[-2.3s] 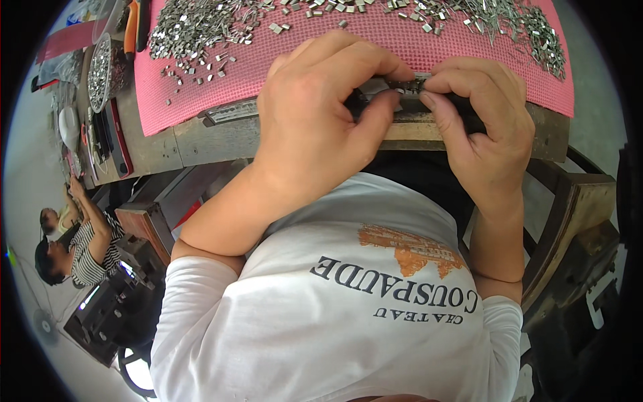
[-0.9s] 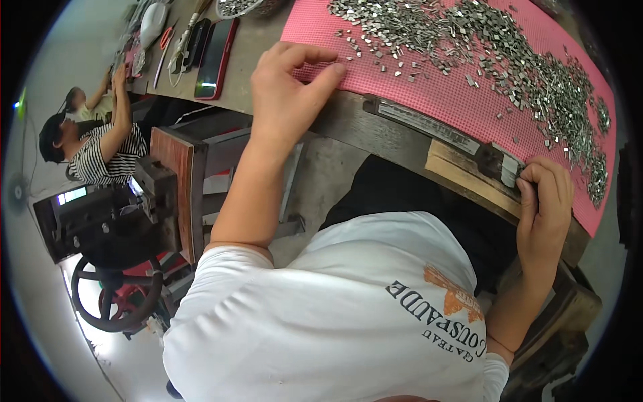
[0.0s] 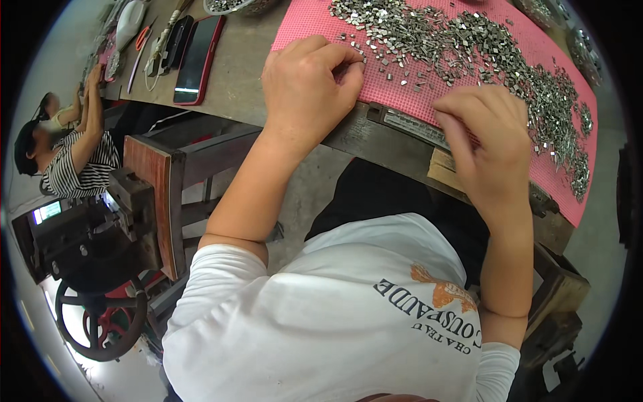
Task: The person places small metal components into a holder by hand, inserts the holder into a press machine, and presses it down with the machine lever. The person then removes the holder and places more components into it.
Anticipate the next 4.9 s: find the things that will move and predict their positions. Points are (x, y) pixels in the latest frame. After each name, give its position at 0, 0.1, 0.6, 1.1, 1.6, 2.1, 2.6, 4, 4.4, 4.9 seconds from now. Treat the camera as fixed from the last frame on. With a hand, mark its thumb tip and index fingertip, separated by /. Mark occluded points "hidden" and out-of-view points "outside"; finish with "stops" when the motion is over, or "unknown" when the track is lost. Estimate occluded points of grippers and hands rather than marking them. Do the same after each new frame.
long hinged metal holder: (442, 139) (442, 139) (442, 139) (442, 139) (442, 139) (442, 139) (442, 139) (481, 174) (487, 174) (482, 169)
left hand: (353, 67)/(351, 66) (356, 66)/(356, 65) (361, 66)/(359, 59) (336, 48)/(330, 42) (435, 110)/(442, 106) (500, 181)/(514, 181) (495, 178)/(511, 182) (438, 171)/(471, 160) (443, 173)/(476, 161) (442, 158)/(475, 151)
right hand: (446, 114)/(449, 108) (427, 101)/(427, 94) (409, 82)/(404, 77) (548, 182)/(548, 176) (522, 197)/(529, 195) (520, 199)/(527, 196) (523, 196)/(534, 193) (513, 209)/(533, 200) (526, 213)/(542, 201) (471, 303)/(491, 295)

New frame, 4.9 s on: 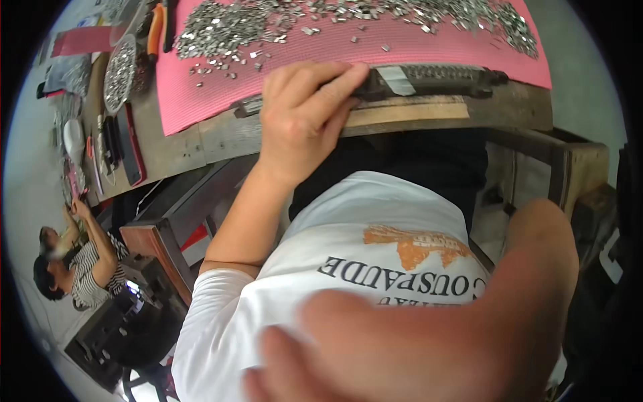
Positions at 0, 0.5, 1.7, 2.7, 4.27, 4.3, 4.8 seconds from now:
left hand: (343, 102)/(360, 74) (310, 89)/(310, 49) (303, 45)/(300, 39) (310, 43)/(306, 35) (389, 89)/(394, 70) (389, 88)/(394, 69) (379, 88)/(386, 62)
right hand: (442, 233)/(453, 214) (325, 280)/(307, 280) (375, 39)/(383, 36) (369, 31)/(376, 29) (438, 79)/(432, 68) (437, 79)/(431, 69) (429, 84)/(420, 67)

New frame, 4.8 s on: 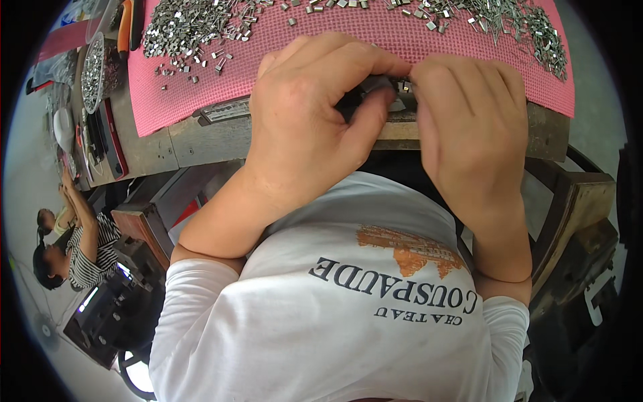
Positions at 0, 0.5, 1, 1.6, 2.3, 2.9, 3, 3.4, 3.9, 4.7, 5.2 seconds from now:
long hinged metal holder: (356, 98) (369, 102) (338, 106) stops
left hand: (369, 94)/(380, 66) (347, 128)/(357, 84) (324, 68)/(313, 35) (324, 20)/(316, 15) (323, 29)/(315, 23) (317, 33)/(319, 17) (314, 33)/(317, 17) (315, 32)/(313, 21) (385, 89)/(394, 78) (346, 33)/(368, 5) (317, 70)/(352, 55)
right hand: (431, 96)/(422, 78) (469, 122)/(471, 82) (453, 104)/(450, 63) (393, 18)/(388, 5) (386, 17)/(389, 10) (406, 51)/(407, 41) (405, 53)/(404, 41) (401, 52)/(395, 40) (462, 101)/(463, 88) (458, 86)/(448, 57) (431, 69)/(385, 28)

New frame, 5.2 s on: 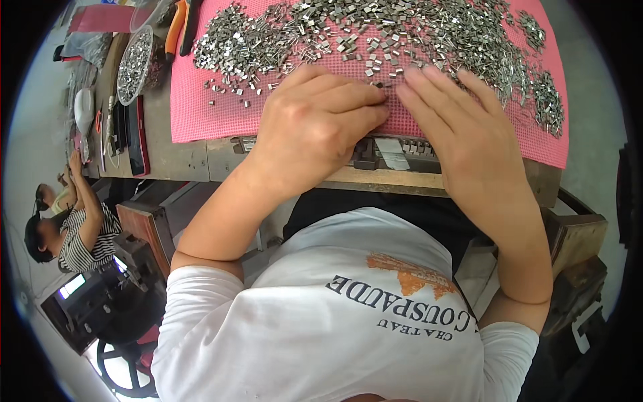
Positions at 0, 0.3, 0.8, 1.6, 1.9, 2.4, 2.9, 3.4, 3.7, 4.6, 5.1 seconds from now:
left hand: (348, 116)/(380, 108) (333, 103)/(352, 92) (363, 96)/(367, 86) (356, 110)/(362, 98) (358, 108)/(365, 98) (359, 107)/(364, 95) (356, 102)/(355, 95) (429, 153)/(438, 146) (427, 152)/(441, 142) (419, 153)/(440, 126) (410, 153)/(423, 146)
right hand: (443, 126)/(410, 88) (464, 147)/(440, 117) (439, 113)/(439, 103) (406, 93)/(415, 96) (404, 90)/(414, 94) (398, 87)/(409, 89) (469, 104)/(468, 99) (472, 155)/(472, 148) (467, 159)/(468, 149) (470, 157)/(472, 150) (469, 153)/(472, 149)

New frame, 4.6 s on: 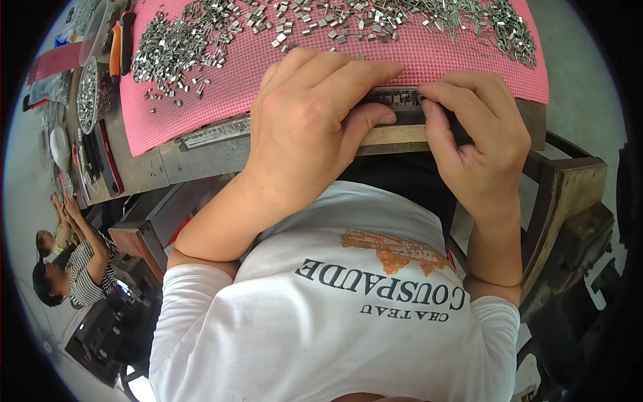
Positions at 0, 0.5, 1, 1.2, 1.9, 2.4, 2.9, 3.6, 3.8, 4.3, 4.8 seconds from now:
long hinged metal holder: (387, 103) (387, 103) (387, 103) (387, 103) (296, 113) (439, 112) (400, 101) (412, 118) (406, 111) (423, 113) (371, 107)
left hand: (373, 109)/(388, 73) (363, 112)/(373, 100) (368, 103)/(371, 88) (367, 102)/(372, 87) (204, 136)/(181, 118) (367, 161)/(462, 165) (370, 112)/(377, 79) (375, 129)/(394, 95) (377, 118)/(391, 86) (380, 117)/(411, 94) (289, 57)/(289, 30)
right hand: (435, 104)/(432, 94) (434, 99)/(433, 93) (413, 90)/(421, 89) (412, 83)/(416, 83) (434, 106)/(437, 85) (440, 112)/(469, 82) (436, 116)/(447, 87) (437, 135)/(448, 124) (431, 132)/(439, 121) (438, 127)/(445, 119) (489, 60)/(492, 46)

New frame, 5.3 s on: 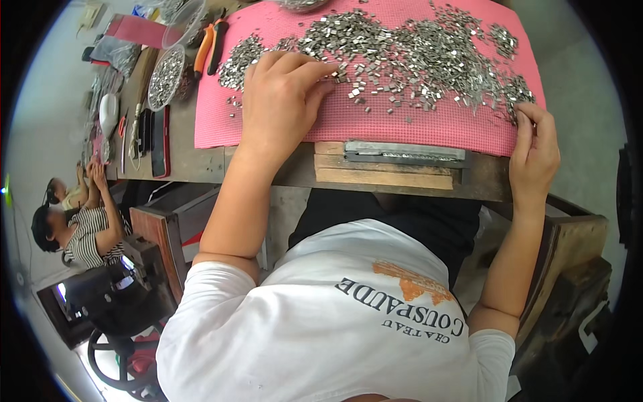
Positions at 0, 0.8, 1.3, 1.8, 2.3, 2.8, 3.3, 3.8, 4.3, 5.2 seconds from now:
left hand: (327, 85)/(330, 71) (386, 76)/(388, 71) (390, 129)/(389, 119) (378, 127)/(375, 123) (415, 153)/(416, 149) (411, 152)/(416, 147) (383, 88)/(391, 74) (382, 92)/(386, 78) (375, 87)/(382, 79) (365, 119)/(375, 112)
right hand: (519, 112)/(520, 107) (507, 133)/(507, 123) (482, 150)/(482, 144) (454, 161)/(456, 154) (454, 164)/(452, 155) (459, 160)/(451, 145) (466, 148)/(459, 131) (416, 105)/(415, 96) (425, 111)/(420, 105) (460, 150)/(456, 146)

